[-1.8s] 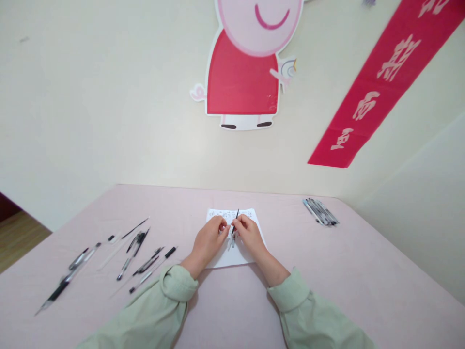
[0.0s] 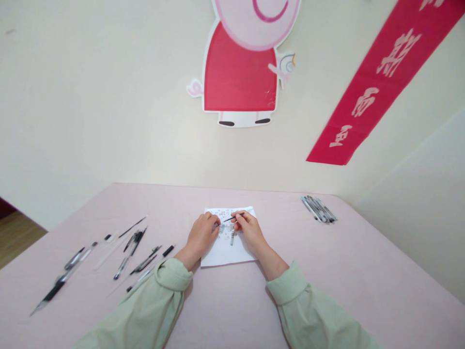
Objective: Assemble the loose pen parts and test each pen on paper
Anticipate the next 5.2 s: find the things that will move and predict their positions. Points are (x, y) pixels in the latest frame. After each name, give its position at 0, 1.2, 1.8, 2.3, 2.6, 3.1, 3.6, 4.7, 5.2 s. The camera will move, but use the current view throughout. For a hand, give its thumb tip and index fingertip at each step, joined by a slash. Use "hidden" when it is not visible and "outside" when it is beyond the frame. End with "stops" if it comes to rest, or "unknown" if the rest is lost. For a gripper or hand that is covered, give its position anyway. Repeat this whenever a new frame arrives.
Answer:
clear pen barrel: (232, 238) (232, 238) (232, 238) (231, 239) (240, 221) (255, 203) (259, 204) stops
black ink refill: (234, 217) (233, 218) (234, 218) (228, 209) (228, 209) (227, 208) (230, 210) (233, 213) (234, 213)
left hand: (217, 227)/(220, 226) (222, 224)/(223, 223) (224, 223)/(225, 223) (217, 217)/(217, 218) (216, 217)/(217, 218) (215, 217)/(215, 218) (217, 218)/(217, 219) (219, 220)/(219, 221) (219, 222)/(221, 222)
right hand: (235, 213)/(232, 215) (234, 215)/(230, 217) (234, 215)/(229, 217) (232, 228)/(238, 228) (240, 224)/(241, 225) (261, 203)/(261, 203) (265, 202)/(263, 203) stops

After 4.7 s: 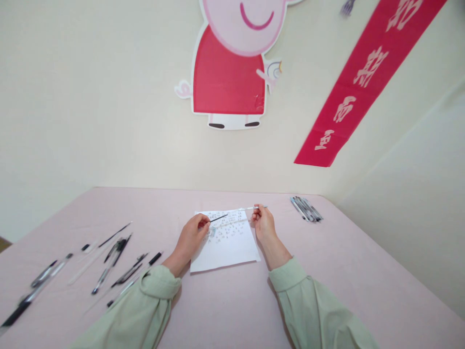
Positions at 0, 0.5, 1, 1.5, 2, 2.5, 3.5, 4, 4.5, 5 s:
clear pen barrel: (252, 207) (253, 208) (253, 208) (247, 210) (228, 219) (227, 218) stops
right hand: (259, 204)/(257, 206) (259, 204)/(257, 206) (259, 204)/(257, 207) (250, 205)/(247, 209) (234, 214)/(233, 216) (234, 211)/(234, 219) (237, 215)/(238, 214) (237, 211)/(237, 218) stops

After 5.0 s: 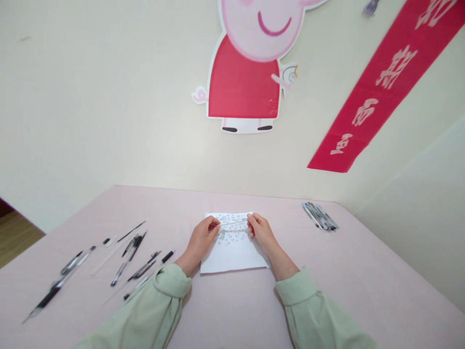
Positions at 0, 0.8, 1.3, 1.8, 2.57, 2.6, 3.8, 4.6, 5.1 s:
clear pen barrel: (234, 221) (235, 221) (236, 222) (236, 223) (238, 225) (238, 225) (248, 226) stops
left hand: (219, 226)/(220, 227) (221, 224)/(222, 226) (221, 226)/(221, 231) (223, 226)/(223, 235) (227, 231)/(224, 239) (227, 231)/(225, 239) (221, 235)/(223, 234) stops
right hand: (247, 214)/(249, 224) (249, 214)/(250, 224) (248, 213)/(249, 224) (249, 213)/(250, 223) (249, 213)/(249, 222) (248, 213)/(248, 222) (236, 230)/(236, 233) stops

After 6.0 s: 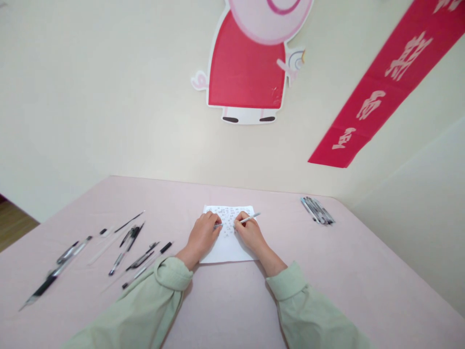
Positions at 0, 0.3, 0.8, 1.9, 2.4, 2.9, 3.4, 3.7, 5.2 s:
clear pen barrel: (247, 219) (256, 214) (252, 218) (250, 215) (246, 215) (244, 215) (238, 213) (231, 211) hidden
clear gray pen cap: (219, 225) (221, 224) (217, 221) (217, 218) (226, 221) (225, 222) (219, 216) (213, 212) hidden
left hand: (219, 227)/(221, 226) (222, 225)/(223, 225) (219, 221)/(226, 217) (223, 215)/(218, 215) (227, 224)/(229, 227) (227, 225)/(230, 231) (224, 219)/(226, 217) (217, 213)/(217, 209) (220, 220)/(223, 218)
right hand: (238, 221)/(238, 225) (240, 213)/(242, 217) (239, 214)/(241, 217) (245, 210)/(245, 216) (241, 211)/(240, 216) (239, 211)/(238, 217) (241, 209)/(238, 213) (246, 211)/(245, 211) unknown

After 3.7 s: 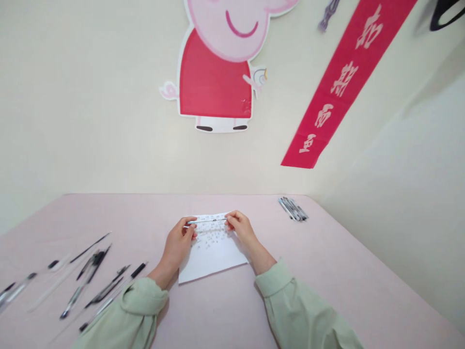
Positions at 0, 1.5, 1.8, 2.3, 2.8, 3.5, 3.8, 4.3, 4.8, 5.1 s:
clear pen barrel with black grip: (115, 296) (115, 296) (115, 296) (115, 296) (120, 291) (157, 232) (160, 231) (156, 233) stops
pen cap with black clip: (108, 289) (108, 289) (108, 289) (108, 289) (125, 266) (146, 238) (155, 227) (144, 226) stops
left hand: (196, 223)/(196, 220) (200, 230)/(204, 228) (198, 231)/(204, 229) (196, 233)/(202, 226) (138, 280)/(137, 267) (160, 231)/(157, 229) (155, 226)/(154, 221) (158, 231)/(155, 231) (147, 231)/(151, 229) (158, 232)/(157, 234)

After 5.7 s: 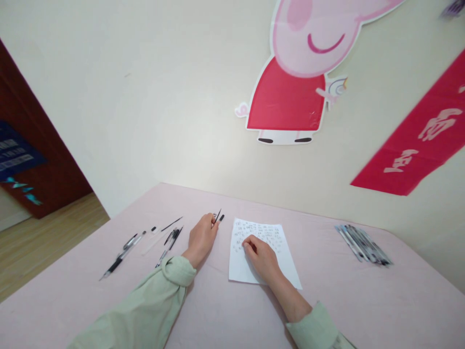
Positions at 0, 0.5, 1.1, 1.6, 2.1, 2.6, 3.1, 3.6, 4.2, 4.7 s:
black ink refill: (217, 218) (254, 241) (257, 249) (255, 244) (255, 240) (254, 241) (255, 242) (256, 243) (254, 238) (245, 244)
left hand: (218, 223)/(217, 226) (245, 242)/(243, 247) (216, 214)/(218, 213) (244, 216)/(244, 218) (248, 225)/(246, 226) (248, 225)/(247, 225) (253, 229)/(252, 231) (250, 226)/(248, 228) (254, 232)/(253, 232) (247, 228)/(245, 233)
right hand: (248, 244)/(245, 249) (254, 231)/(249, 242) (257, 229)/(249, 239) (255, 231)/(247, 237) (251, 234)/(247, 245) (250, 235)/(246, 247) (251, 234)/(249, 248) (253, 232)/(250, 245) (251, 235)/(254, 246) (255, 232)/(252, 245)

